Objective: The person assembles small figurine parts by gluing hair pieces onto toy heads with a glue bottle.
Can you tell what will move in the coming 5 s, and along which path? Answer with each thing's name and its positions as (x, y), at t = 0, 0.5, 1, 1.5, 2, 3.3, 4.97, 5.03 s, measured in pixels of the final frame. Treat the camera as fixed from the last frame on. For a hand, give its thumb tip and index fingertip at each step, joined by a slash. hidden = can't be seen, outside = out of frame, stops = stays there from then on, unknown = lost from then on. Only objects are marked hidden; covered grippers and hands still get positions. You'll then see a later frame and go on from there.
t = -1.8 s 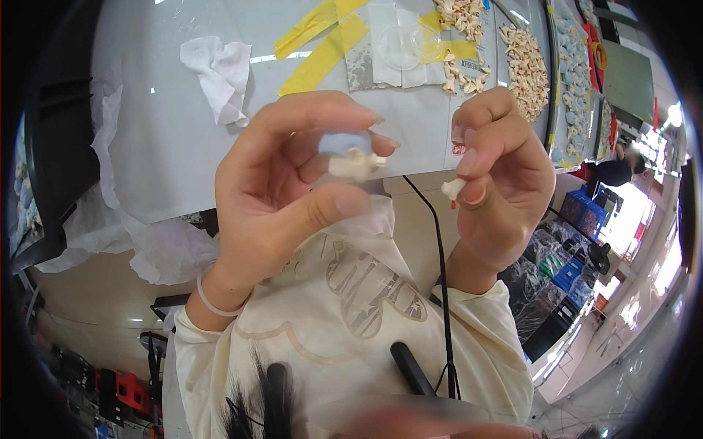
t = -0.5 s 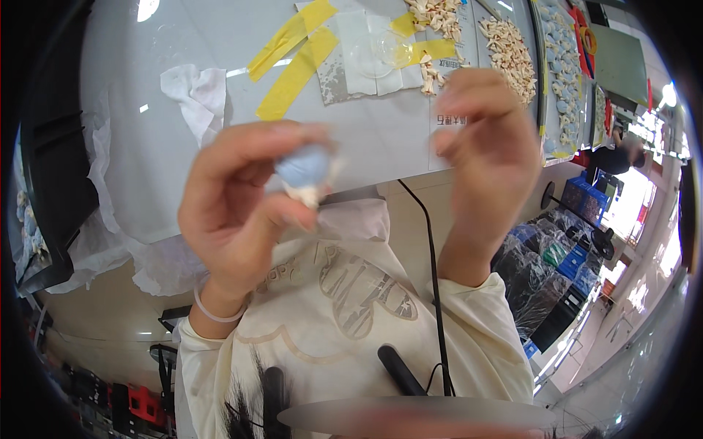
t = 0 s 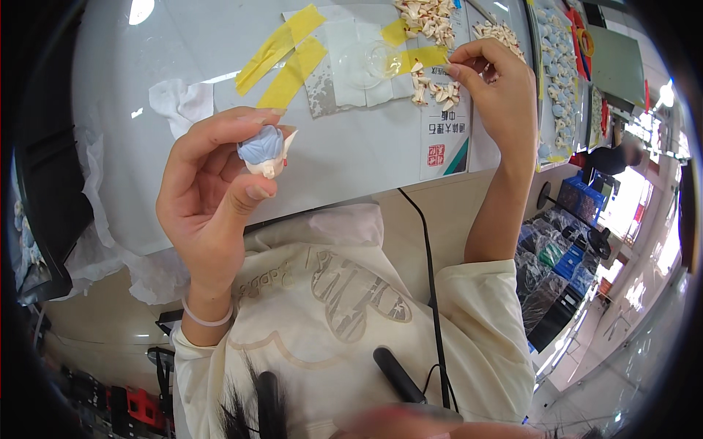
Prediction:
blue-haired figurine head: (265, 150) (264, 150) (244, 155) (255, 159) (240, 175) (312, 235) hidden hidden
small cream ear piece with red earring: (289, 142) (289, 143) (266, 144) (276, 136) hidden hidden hidden hidden
small cream ear piece: (448, 64) (486, 50) (442, 42) (390, 55) (378, 42) (334, 228) hidden hidden
left hand: (272, 183)/(243, 123) (264, 187)/(241, 112) (245, 198)/(234, 111) (251, 206)/(243, 119) (242, 228)/(247, 120) (331, 295)/(305, 200) unknown
right hand: (460, 70)/(464, 60) (497, 58)/(495, 38) (462, 45)/(464, 22) (399, 53)/(405, 37) (409, 47)/(418, 34) (327, 245)/(349, 215) (535, 96)/(539, 81) (522, 91)/(525, 78)

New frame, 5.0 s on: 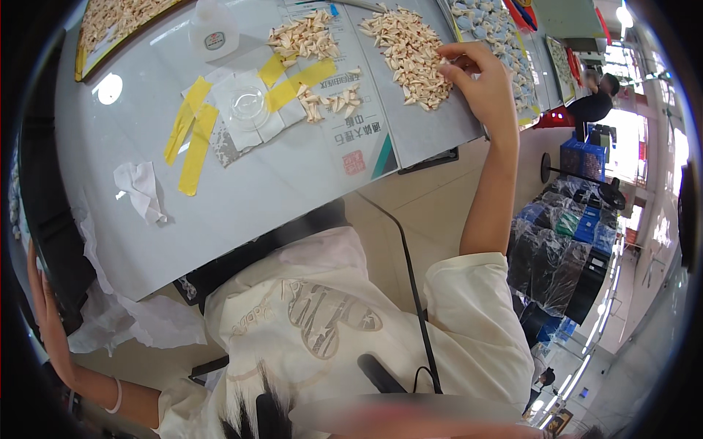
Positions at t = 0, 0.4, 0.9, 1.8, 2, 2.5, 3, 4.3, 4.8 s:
blue-haired figurine head: hidden hidden hidden (173, 201) (178, 209) (186, 213) (203, 218) (194, 213) (195, 218)
small cream ear piece with red earring: hidden (455, 61) (457, 55) (399, 101) (375, 102) (328, 102) (317, 105) (265, 94) (266, 105)
left hand: (41, 276)/(30, 244) (41, 289)/(36, 261) unknown
right hand: (448, 67)/(447, 53) (461, 64)/(461, 53) (468, 58)/(467, 48) (401, 88)/(403, 77) (376, 100)/(379, 83) (329, 105)/(335, 83) (320, 113)/(324, 87) (285, 89)/(272, 75) (281, 91)/(270, 81)

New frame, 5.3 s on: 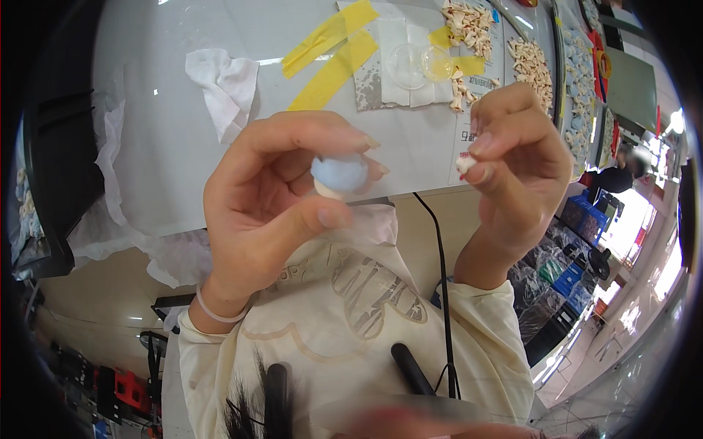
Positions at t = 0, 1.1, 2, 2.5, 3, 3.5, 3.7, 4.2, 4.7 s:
blue-haired figurine head: (339, 176) (326, 209) (354, 210) (367, 230) (306, 181) (315, 180) (310, 179) (307, 156) (294, 146)
small cream ear piece with red earring: (465, 164) (435, 190) (394, 225) (385, 219) (313, 193) (296, 201) (281, 192) (277, 143) hidden
small cream ear piece: hidden hidden hidden hidden hidden (507, 85) (515, 107) (505, 119) (488, 76)
left hand: (360, 238)/(334, 139) (346, 244)/(321, 178) (358, 266)/(348, 178) (372, 240)/(369, 213) (337, 218)/(309, 146) (337, 211)/(311, 169) (335, 207)/(303, 161) (310, 188)/(305, 121) (280, 170)/(291, 109)
right hand: (453, 175)/(473, 147) (430, 194)/(452, 177) (387, 231)/(413, 210) (373, 222)/(414, 218) (519, 106)/(526, 96) (515, 93)/(514, 85) (522, 111)/(518, 99) (503, 125)/(514, 110) (496, 75)/(508, 62)

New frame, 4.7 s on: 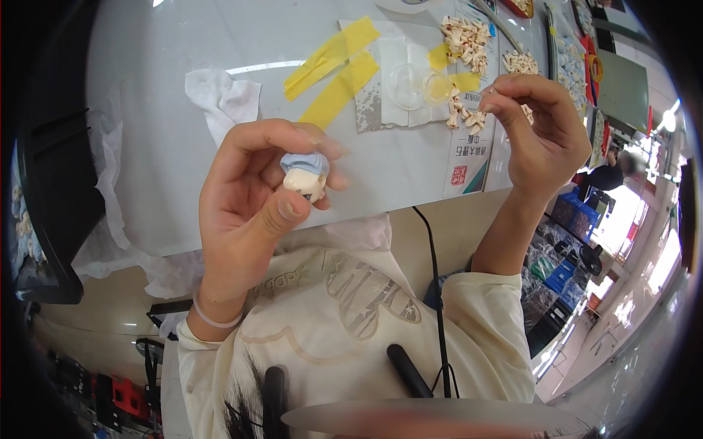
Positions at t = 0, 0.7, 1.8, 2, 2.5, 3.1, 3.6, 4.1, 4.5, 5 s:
blue-haired figurine head: (305, 176) (308, 180) (354, 204) (373, 229) (383, 241) (445, 195) (479, 167) (542, 138) (566, 126) (561, 125)
small cream ear piece: (487, 97) (438, 88) (412, 217) (399, 231) (409, 241) hidden hidden hidden hidden hidden
left hand: (296, 203)/(299, 135) (300, 202)/(307, 129) (364, 251)/(341, 153) (386, 290)/(362, 192) (397, 303)/(381, 209) (397, 244)/(383, 148) (391, 223)/(410, 183) (310, 309)/(323, 302) (188, 384)/(181, 368) unknown
right hand: (494, 96)/(507, 84) (455, 88)/(465, 75) (407, 246)/(433, 198) (405, 249)/(422, 212) (400, 274)/(428, 231) (456, 213)/(470, 178) (491, 155)/(509, 141) (556, 158)/(564, 151) (562, 123)/(570, 114) (566, 136)/(571, 125)

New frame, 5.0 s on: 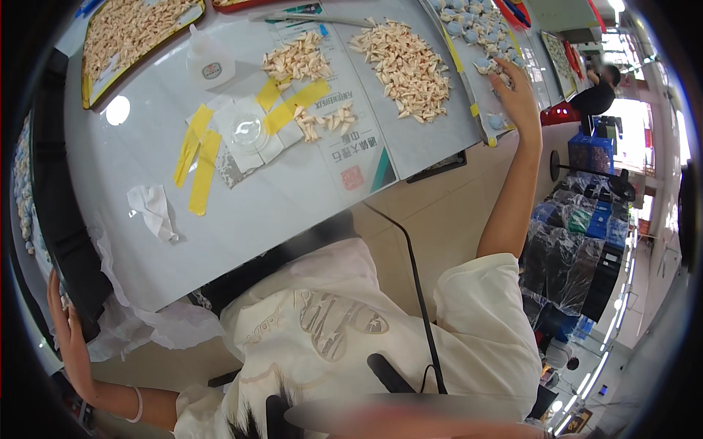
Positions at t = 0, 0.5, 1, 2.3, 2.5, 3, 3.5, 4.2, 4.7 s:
blue-haired figurine head: hidden (63, 298) (65, 300) (203, 260) (199, 261) (215, 258) (216, 256) (202, 256) (211, 270)
small cream ear piece with red earring: hidden hidden (429, 55) (248, 132) (256, 125) (235, 131) (246, 116) (242, 246) (231, 268)
left hand: (66, 303)/(53, 273) (69, 303)/(54, 273) (70, 305)/(60, 282) (212, 286)/(210, 240) (204, 298)/(205, 239) (227, 285)/(211, 239) (243, 276)/(212, 238) (196, 283)/(196, 225) (217, 298)/(195, 244)
right hand: (494, 73)/(497, 58) (415, 73)/(416, 67) (437, 61)/(434, 51) (252, 117)/(254, 106) (259, 117)/(262, 104) (246, 115)/(247, 107) (254, 108)/(254, 94) (242, 264)/(249, 226) (231, 281)/(236, 247)

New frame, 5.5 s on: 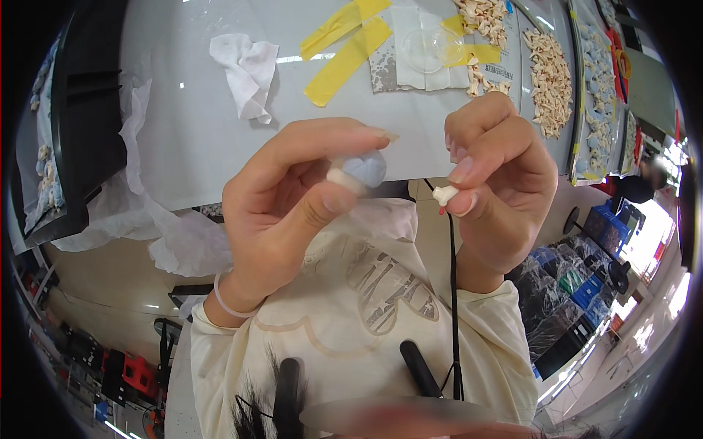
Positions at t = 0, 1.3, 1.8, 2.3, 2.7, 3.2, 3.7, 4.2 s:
blue-haired figurine head: (358, 172) (300, 184) (301, 194) (288, 192) (290, 200) (301, 205) (335, 180) (354, 195)
small cream ear piece with red earring: (444, 195) (393, 239) (408, 235) (427, 235) (412, 240) (455, 219) (468, 198) (399, 212)
left hand: (350, 194)/(347, 131) (262, 220)/(290, 126) (266, 247)/(291, 140) (252, 232)/(287, 151) (252, 231)/(293, 163) (305, 266)/(277, 174) (328, 223)/(326, 138) (359, 241)/(351, 162)
right hand: (440, 228)/(466, 176) (390, 240)/(411, 225) (414, 217)/(433, 218) (431, 234)/(450, 232) (414, 244)/(437, 235) (450, 207)/(467, 214) (457, 199)/(480, 184) (395, 232)/(419, 191)

